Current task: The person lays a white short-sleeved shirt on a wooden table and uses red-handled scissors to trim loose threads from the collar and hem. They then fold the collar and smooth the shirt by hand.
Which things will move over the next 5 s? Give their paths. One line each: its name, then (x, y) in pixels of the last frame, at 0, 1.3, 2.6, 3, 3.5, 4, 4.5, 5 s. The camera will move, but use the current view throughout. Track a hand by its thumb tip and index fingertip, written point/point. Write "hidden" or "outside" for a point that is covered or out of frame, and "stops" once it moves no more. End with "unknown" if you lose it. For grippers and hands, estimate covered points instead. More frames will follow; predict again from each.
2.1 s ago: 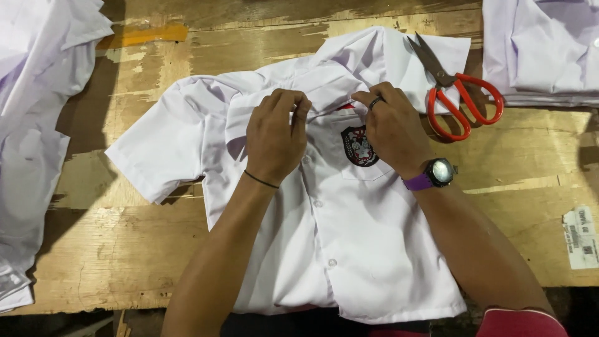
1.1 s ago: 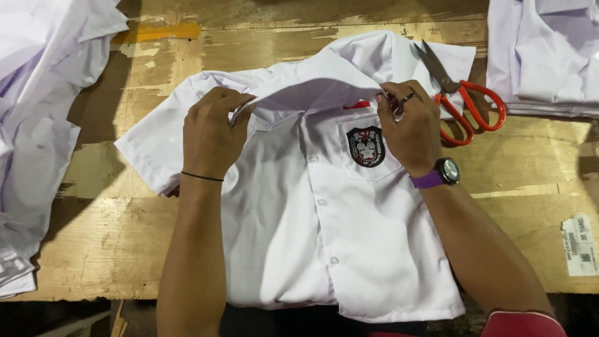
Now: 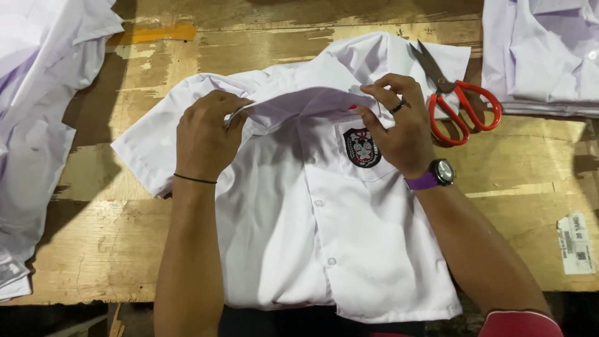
left hand: (242, 109)/(248, 105) (224, 97)/(227, 83) (242, 102)/(239, 64) (224, 100)/(218, 67) (232, 126)/(239, 84) (265, 100)/(245, 93) (278, 141)/(281, 131) (268, 128)/(270, 136)
right hand: (360, 102)/(362, 85) (382, 110)/(391, 85) (368, 118)/(366, 107) (368, 117)/(366, 106) (373, 117)/(368, 103) (366, 125)/(360, 107) (363, 127)/(356, 116) (362, 125)/(356, 114)

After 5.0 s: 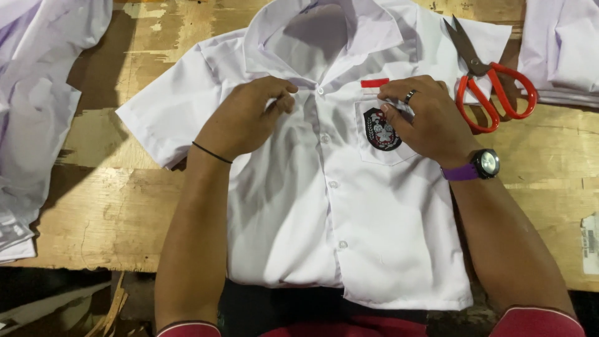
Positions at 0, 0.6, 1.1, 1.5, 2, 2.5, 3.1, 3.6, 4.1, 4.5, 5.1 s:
left hand: (286, 101)/(287, 110) outside/(423, 314) (348, 296)/(340, 282) (339, 319)/(342, 288) (344, 324)/(343, 323) (332, 323)/(330, 299) outside/(321, 317) (303, 293)/(316, 292) (270, 296)/(266, 284) (253, 260)/(252, 263) (260, 241)/(259, 245)

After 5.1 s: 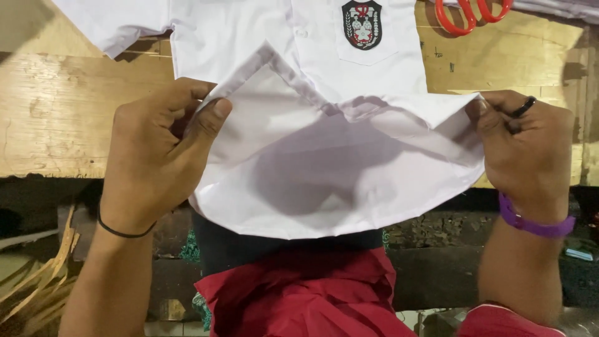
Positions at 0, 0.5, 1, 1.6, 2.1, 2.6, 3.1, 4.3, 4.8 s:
white short-sleeved shirt with pocket badge: (305, 61) (317, 58) (309, 60) (314, 55) (310, 61) (316, 62) (310, 59) (299, 56) (303, 60)
left hand: (226, 105)/(226, 115) (227, 38)/(222, 39) (381, 87)/(387, 101) (422, 141)/(398, 145) (382, 183)/(427, 163) (407, 133)/(407, 134) (290, 267)/(296, 262) (196, 131)/(199, 119) (255, 215)/(274, 197)
right hand: (481, 104)/(474, 98) (474, 60)/(473, 57) (462, 40)/(455, 41) (457, 58)/(451, 60) (461, 71)/(448, 76) (456, 81)/(434, 95) (452, 95)/(441, 110) (443, 82)/(445, 97) (439, 99)/(438, 91)

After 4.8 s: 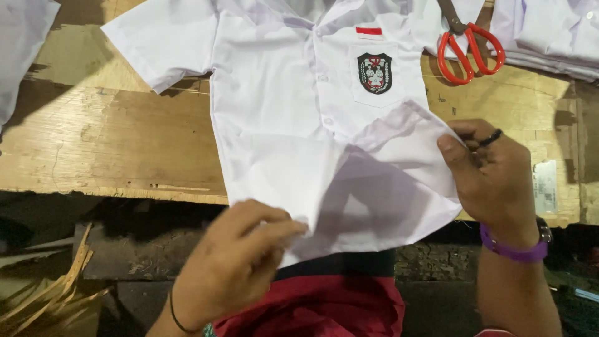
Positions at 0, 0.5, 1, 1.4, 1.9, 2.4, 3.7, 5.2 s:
white short-sleeved shirt with pocket badge: (326, 104) (325, 106) (316, 111) (318, 117) (319, 116) (315, 118) (304, 120) (306, 120)
left hand: (278, 239)/(298, 222) (290, 264)/(314, 249) (244, 268)/(256, 271) (262, 268)/(249, 263) (253, 275)/(236, 233) (247, 292)/(225, 215) (240, 253)/(237, 280) (214, 226)/(224, 223)
right hand: (444, 140)/(442, 133) (394, 243)/(388, 234) (403, 241)/(402, 232) (358, 260)/(353, 236) (360, 251)/(356, 217) (367, 226)/(364, 197) (215, 171)/(226, 163) (227, 213)/(221, 208)

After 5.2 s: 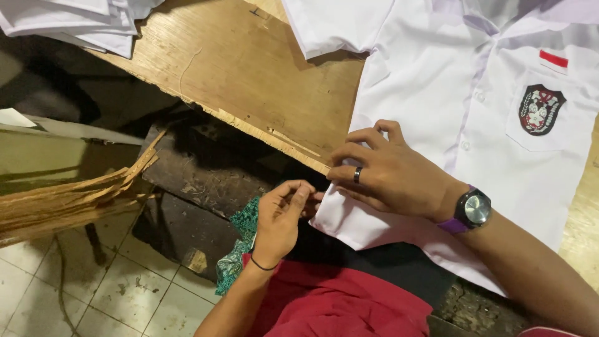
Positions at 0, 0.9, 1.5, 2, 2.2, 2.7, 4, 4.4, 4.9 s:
left hand: (307, 190)/(313, 190) (306, 193)/(310, 196) (297, 199)/(296, 182) (299, 197)/(304, 200) (257, 183)/(266, 185) (331, 211)/(331, 205) (327, 239)/(327, 219) (359, 253)/(366, 220) (368, 256)/(373, 244)
right hand: (337, 187)/(332, 178) (337, 188)/(333, 178) (341, 186)/(332, 179) (340, 189)/(332, 179) (342, 186)/(332, 180) (362, 188)/(351, 182) (552, 308)/(538, 308) (477, 285)/(463, 261) (462, 286)/(440, 281)

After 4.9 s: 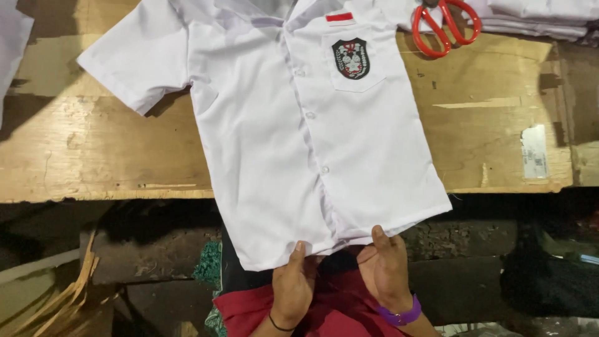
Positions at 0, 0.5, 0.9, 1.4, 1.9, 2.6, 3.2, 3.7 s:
white short-sleeved shirt with pocket badge: (307, 99) (308, 99) (309, 100) (307, 100) (308, 102) (295, 105) (287, 108) (287, 111)
left hand: (300, 244)/(306, 231) (322, 249)/(312, 224) (338, 238)/(332, 225) (335, 247)/(336, 230) (331, 238)/(318, 221) (311, 247)/(294, 224) (295, 249)/(269, 227) (297, 249)/(276, 228)
right hand: (374, 227)/(359, 232) (358, 237)/(357, 216) (355, 248)/(366, 248) (348, 239)/(347, 237) (482, 226)/(469, 237) (478, 207)/(468, 224) (406, 138)/(407, 145) (471, 50)/(476, 53)

